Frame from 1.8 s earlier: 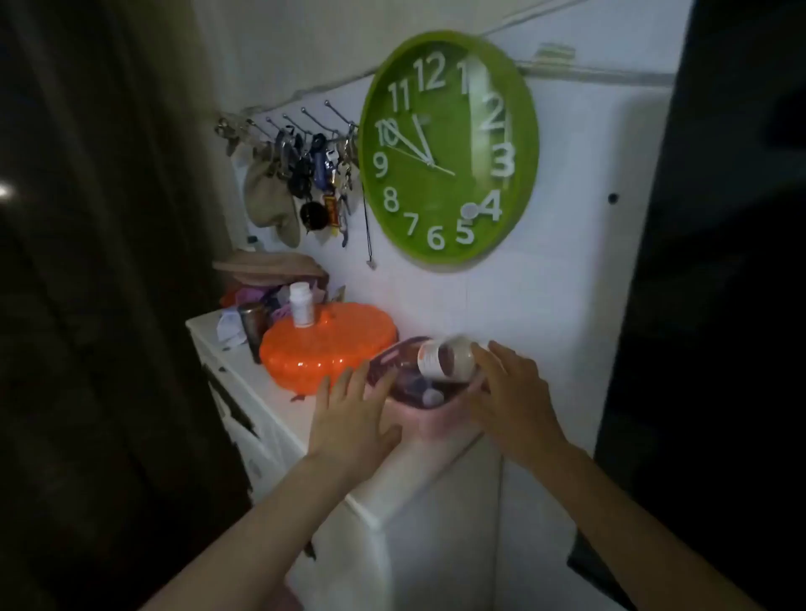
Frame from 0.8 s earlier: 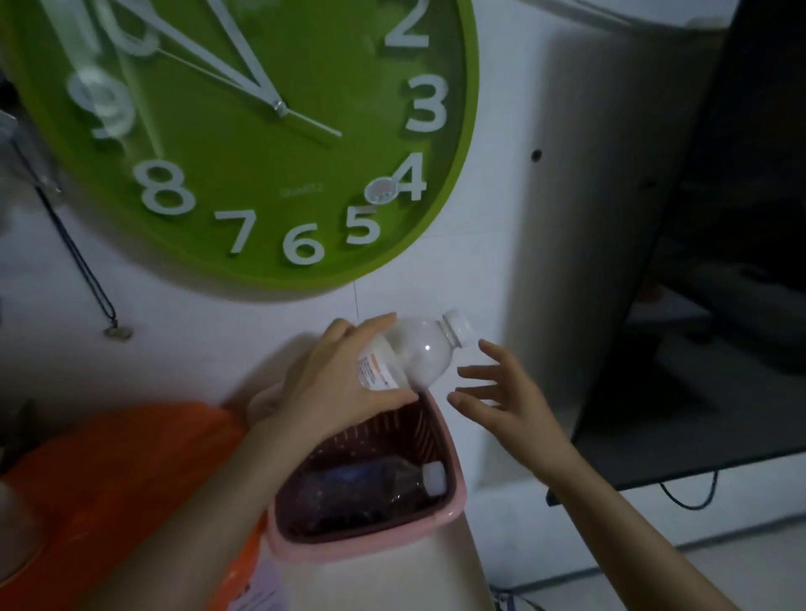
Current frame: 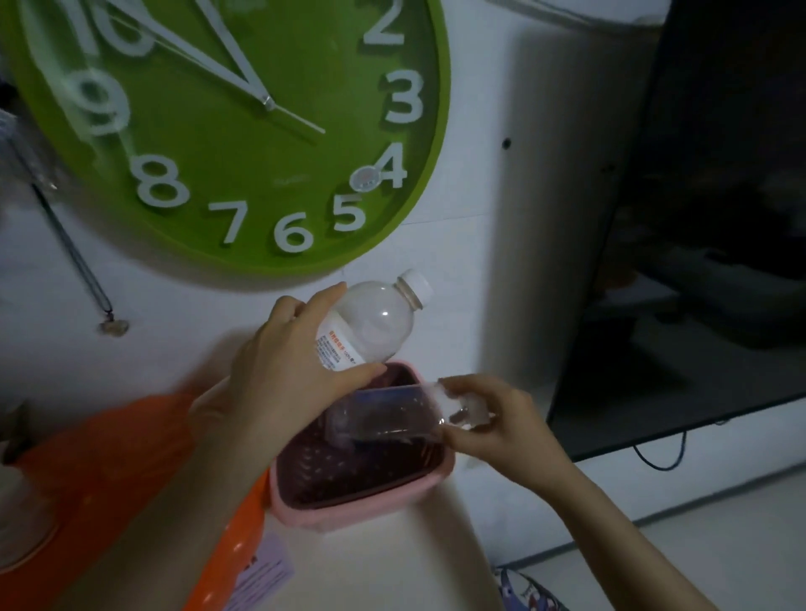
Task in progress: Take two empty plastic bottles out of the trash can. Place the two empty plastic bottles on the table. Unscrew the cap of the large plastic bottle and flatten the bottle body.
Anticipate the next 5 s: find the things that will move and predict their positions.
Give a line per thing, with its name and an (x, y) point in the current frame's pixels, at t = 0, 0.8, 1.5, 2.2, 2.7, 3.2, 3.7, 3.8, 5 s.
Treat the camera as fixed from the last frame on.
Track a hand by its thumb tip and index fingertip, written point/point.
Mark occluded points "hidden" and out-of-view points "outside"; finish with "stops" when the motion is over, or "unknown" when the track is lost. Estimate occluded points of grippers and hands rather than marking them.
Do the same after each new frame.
large clear bottle with white label: (338, 343) outside outside outside hidden hidden hidden hidden hidden
small clear bottle with blue label: (393, 413) outside outside hidden hidden outside outside outside outside
white cap of the large bottle: (416, 287) outside outside outside hidden hidden hidden hidden hidden
translucent cap of the small bottle: (475, 411) outside hidden hidden hidden hidden hidden hidden hidden
left hand: (384, 371)/(342, 284) outside outside outside unknown
right hand: (430, 430)/(435, 387) outside outside unknown

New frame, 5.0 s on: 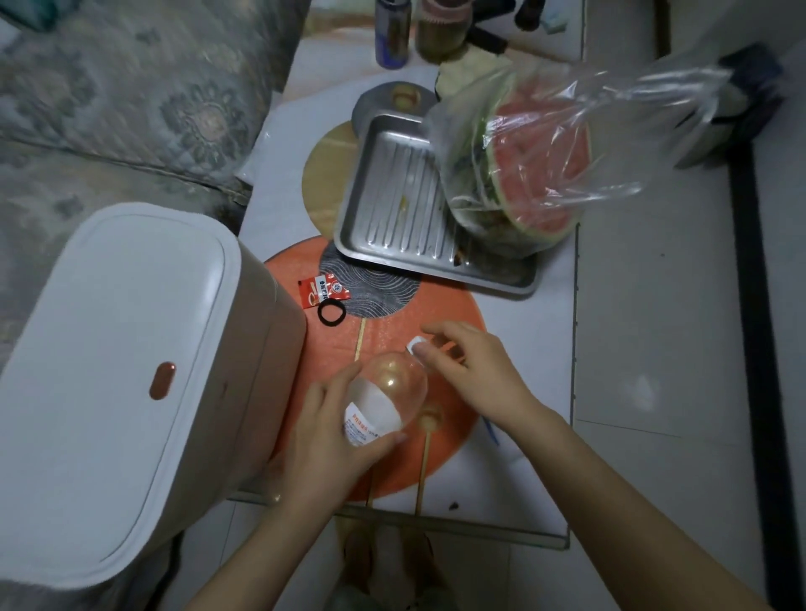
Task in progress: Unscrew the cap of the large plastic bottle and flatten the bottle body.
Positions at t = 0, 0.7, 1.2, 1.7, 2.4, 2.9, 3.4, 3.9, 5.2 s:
large clear bottle with white label: (369, 413) (378, 572) hidden hidden hidden hidden (359, 515) (367, 422) (425, 420)
white cap of the large bottle: (417, 346) (533, 424) hidden hidden hidden hidden (571, 367) (427, 340) (427, 331)
left hand: (409, 438)/(366, 362) outside/(428, 411) unknown
right hand: (415, 343)/(417, 328) (549, 435)/(495, 403) unknown

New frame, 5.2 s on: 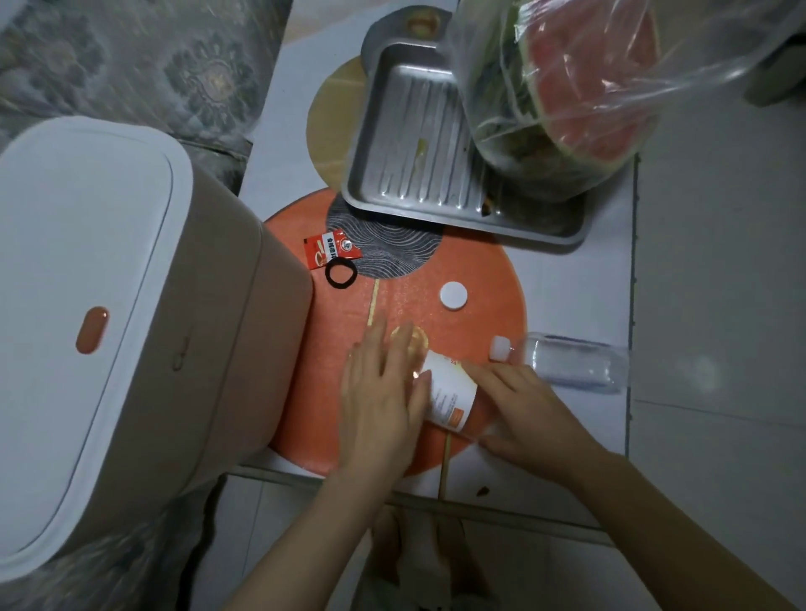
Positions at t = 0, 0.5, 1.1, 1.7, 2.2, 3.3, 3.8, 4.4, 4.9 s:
large clear bottle with white label: (445, 392) (449, 398) (446, 396) (425, 408) (424, 400) (431, 398) (433, 397) (431, 397) (417, 387)
left hand: (424, 368)/(406, 319) (441, 362)/(420, 316) (437, 353)/(426, 310) (419, 357)/(412, 315) (421, 338)/(410, 306) (432, 341)/(422, 302) (434, 340)/(421, 306) (432, 343)/(416, 310) (396, 396)/(375, 360)
right hand: (463, 429)/(461, 356) (479, 374)/(480, 336) (452, 361)/(462, 335) (430, 361)/(441, 337) (428, 346)/(444, 322) (442, 344)/(462, 321) (439, 340)/(461, 323) (439, 353)/(460, 336) (452, 345)/(465, 316)

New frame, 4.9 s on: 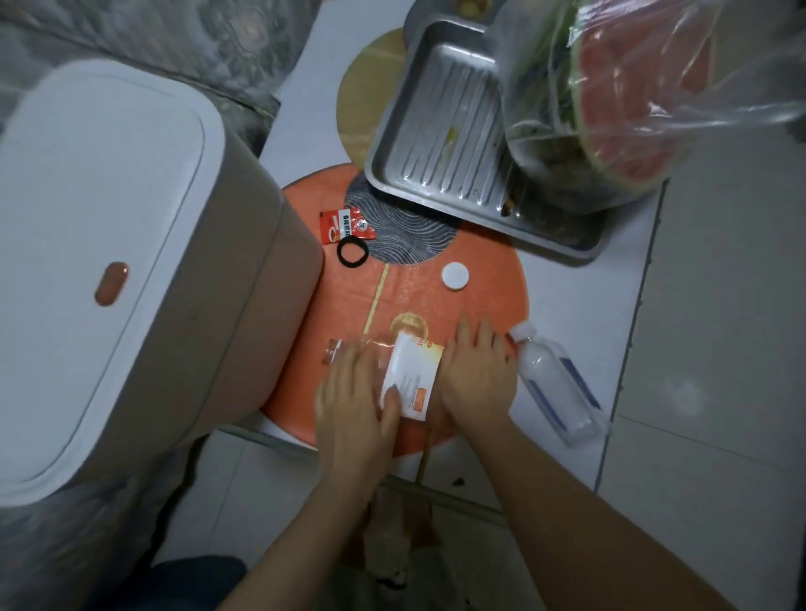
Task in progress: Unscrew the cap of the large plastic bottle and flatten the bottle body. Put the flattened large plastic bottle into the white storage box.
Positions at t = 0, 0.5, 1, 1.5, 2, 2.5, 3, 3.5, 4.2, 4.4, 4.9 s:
large clear bottle with white label: (412, 375) (420, 363) (414, 360) (389, 377) (398, 502) hidden hidden hidden hidden hidden hidden
white cap of the large bottle: (455, 276) (455, 276) (455, 276) (450, 279) (556, 317) hidden hidden hidden hidden hidden hidden
left hand: (392, 382)/(376, 344) (411, 352)/(372, 351) (394, 339)/(366, 314) (380, 346)/(362, 301) (431, 430)/(428, 308) unknown
right hand: (452, 339)/(469, 313) (458, 339)/(478, 314) (468, 302)/(486, 270) (445, 287)/(443, 262) (558, 346)/(514, 260) unknown

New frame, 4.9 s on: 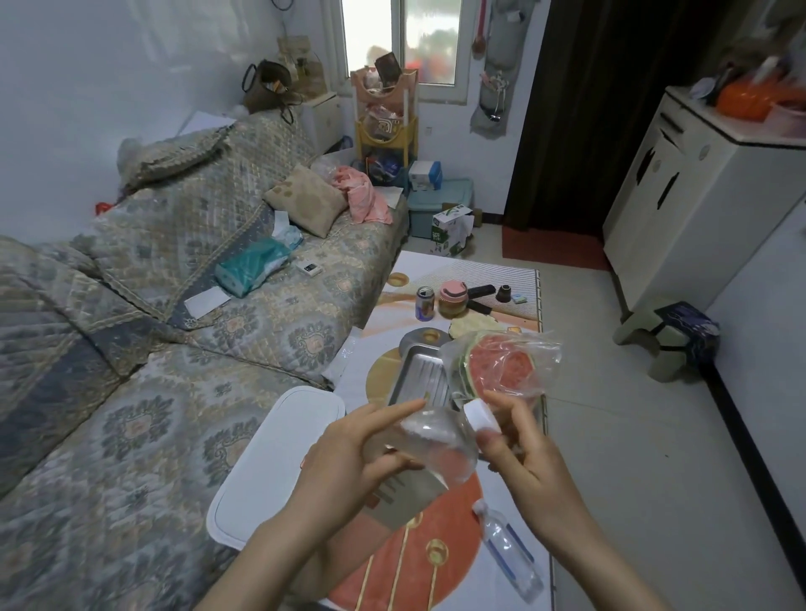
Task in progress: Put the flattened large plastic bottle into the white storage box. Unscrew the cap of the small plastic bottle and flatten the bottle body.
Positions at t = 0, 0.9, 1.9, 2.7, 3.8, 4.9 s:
large clear bottle with white label: (403, 485) (433, 532) (399, 523) (336, 421) (304, 472) (304, 472)
white cap of the large bottle: (481, 418) (445, 420) (425, 419) (364, 363) hidden hidden
hinged lid of the white storage box: (273, 464) (281, 460) (279, 464) (255, 417) (241, 424) (233, 435)
left hand: (420, 459)/(430, 397) (311, 480)/(308, 444) (283, 489)/(289, 467) (201, 473)/(217, 419) (216, 473)/(217, 425) (304, 476)/(304, 440)
right hand: (468, 429)/(471, 394) (440, 500)/(445, 481) (399, 486)/(407, 472) (327, 417)/(343, 409) (309, 478)/(322, 452) (439, 582)/(450, 562)

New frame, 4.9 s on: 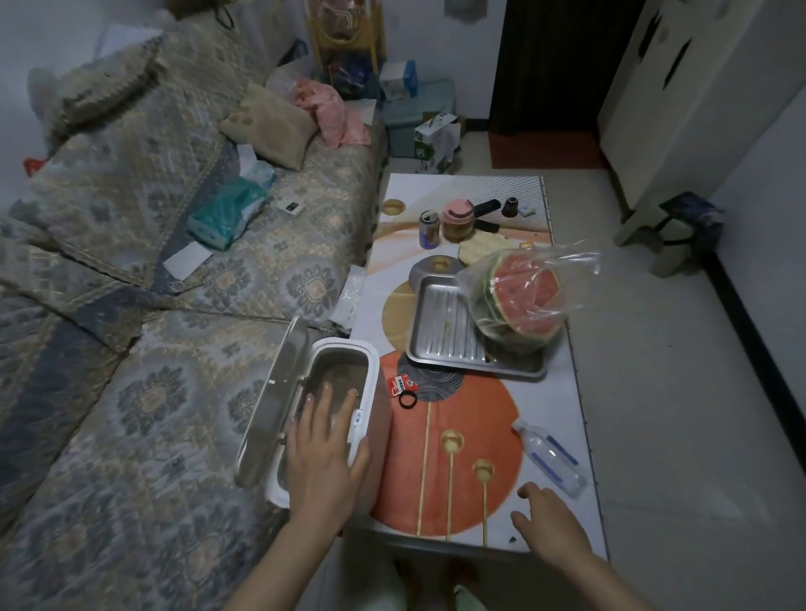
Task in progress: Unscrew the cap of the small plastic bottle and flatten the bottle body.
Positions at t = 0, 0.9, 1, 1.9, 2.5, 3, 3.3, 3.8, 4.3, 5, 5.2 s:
small clear bottle with blue label: (553, 460) (536, 444) (535, 448) (488, 441) (450, 414) (441, 389) (436, 394) (428, 389) (430, 387) (453, 440) (454, 456)
translucent cap of the small bottle: (519, 426) (519, 425) (517, 427) (491, 380) (493, 355) (507, 325) (501, 337) (495, 350) (491, 356) (521, 406) (513, 428)
left hand: (364, 437)/(352, 399) (483, 452)/(474, 432) (483, 455)/(474, 435) (502, 406)/(500, 390) (507, 412)/(486, 355) (512, 381)/(481, 317) (508, 394)/(476, 326) (500, 409)/(472, 335) (493, 420)/(466, 342) (489, 412)/(464, 389) (472, 429)/(455, 418)
right hand: (509, 506)/(514, 485) (527, 449)/(538, 422) (528, 446)/(537, 427) (501, 401)/(506, 380) (492, 349)/(499, 353) (499, 298)/(490, 290) (500, 341)/(490, 317) (495, 362)/(479, 314) (486, 372)/(475, 319) (517, 405)/(518, 394) (514, 422)/(513, 418)

